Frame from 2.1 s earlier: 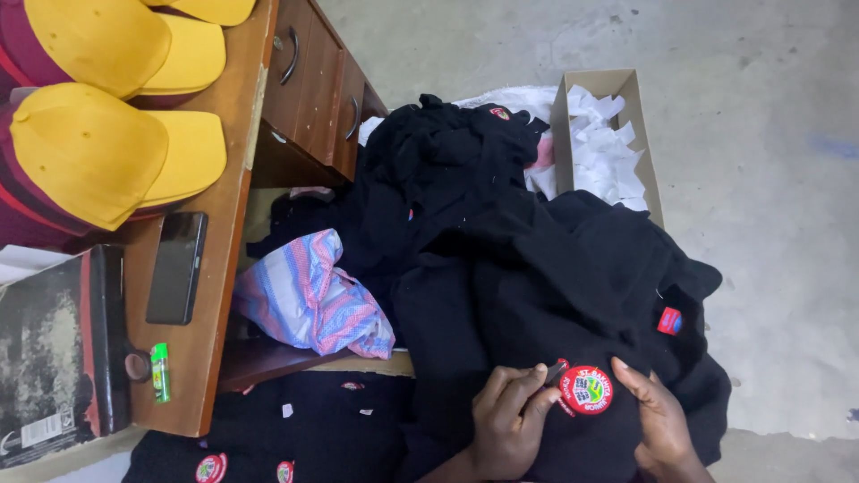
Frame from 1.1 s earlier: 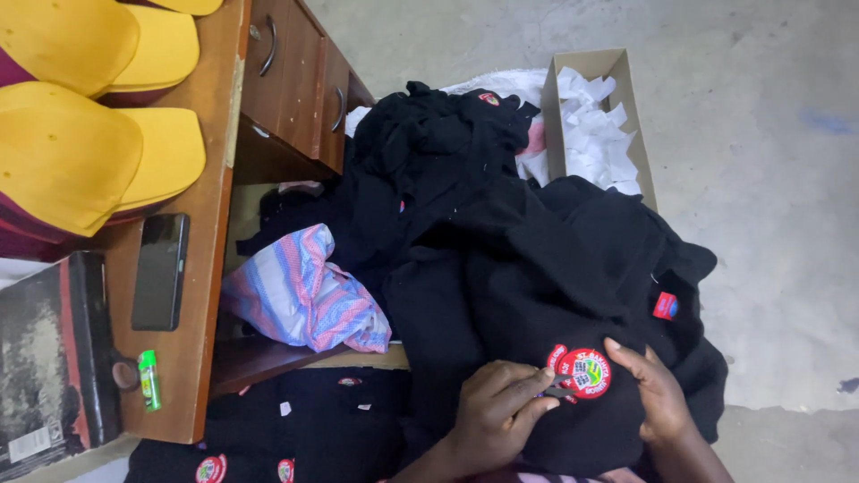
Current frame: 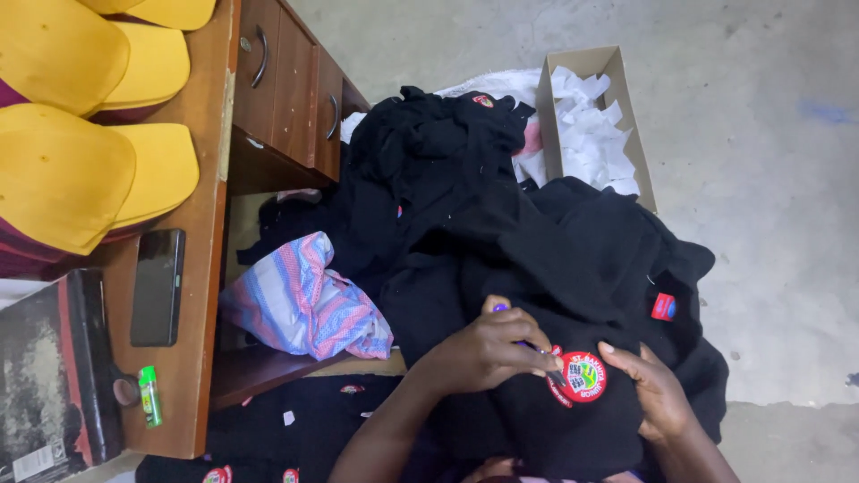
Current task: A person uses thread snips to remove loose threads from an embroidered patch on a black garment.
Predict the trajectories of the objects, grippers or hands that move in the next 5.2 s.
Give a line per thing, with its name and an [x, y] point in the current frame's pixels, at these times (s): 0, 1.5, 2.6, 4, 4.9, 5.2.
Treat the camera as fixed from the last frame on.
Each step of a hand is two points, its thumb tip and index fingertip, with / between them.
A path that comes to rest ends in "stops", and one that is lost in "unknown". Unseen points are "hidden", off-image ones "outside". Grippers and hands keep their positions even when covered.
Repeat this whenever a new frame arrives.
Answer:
thread snips with purple handle: [534, 350] [543, 375] stops
right hand: [607, 345]/[637, 348] [595, 351]/[630, 344] [591, 354]/[586, 335] [591, 354]/[588, 351] stops

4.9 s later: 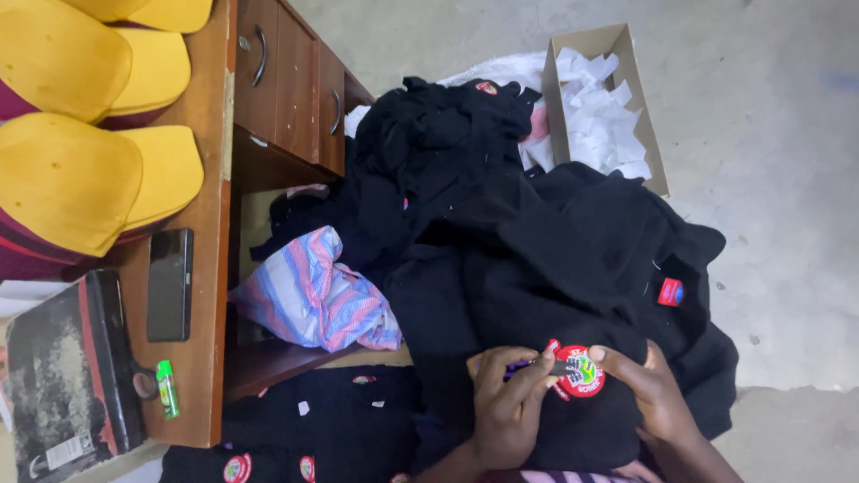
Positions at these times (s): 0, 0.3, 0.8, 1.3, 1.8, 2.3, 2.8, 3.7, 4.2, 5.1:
thread snips with purple handle: [542, 366] [541, 368] [535, 369] [543, 374] [543, 373] [544, 371] [550, 381] [557, 386] [560, 385] [557, 396]
left hand: [550, 371]/[552, 359] [551, 370]/[554, 362] [549, 376]/[555, 361] [556, 378]/[561, 370] [556, 379]/[554, 364] [551, 375]/[558, 361] [561, 392]/[556, 365] [562, 397]/[557, 373] [559, 391]/[561, 375] [588, 421]/[589, 398]
right hand: [590, 349]/[583, 342] [591, 351]/[586, 341] [592, 350]/[586, 344] [598, 355]/[597, 343] [590, 348]/[583, 344] [593, 350]/[584, 342] [594, 353]/[592, 343] [592, 349]/[591, 340] [592, 352]/[588, 339] [604, 356]/[605, 356]

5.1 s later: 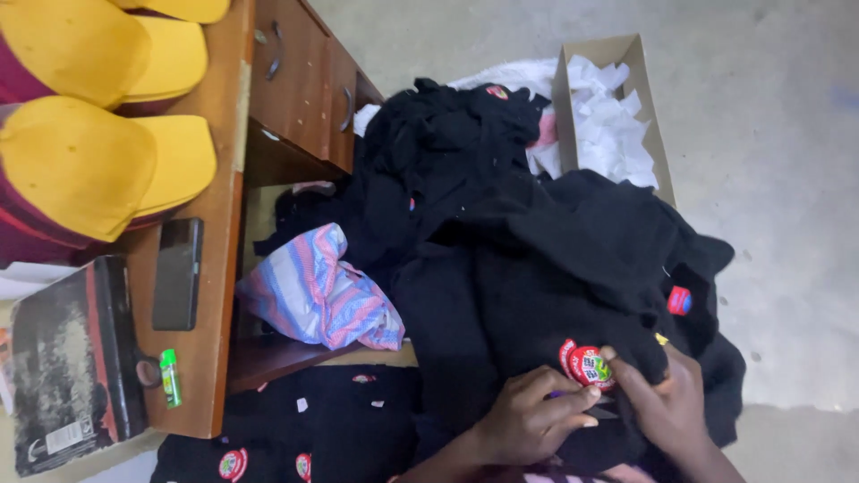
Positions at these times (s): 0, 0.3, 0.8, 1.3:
left hand: [594, 420]/[596, 397] [585, 417]/[583, 390] [590, 413]/[573, 385] [589, 411]/[573, 382]

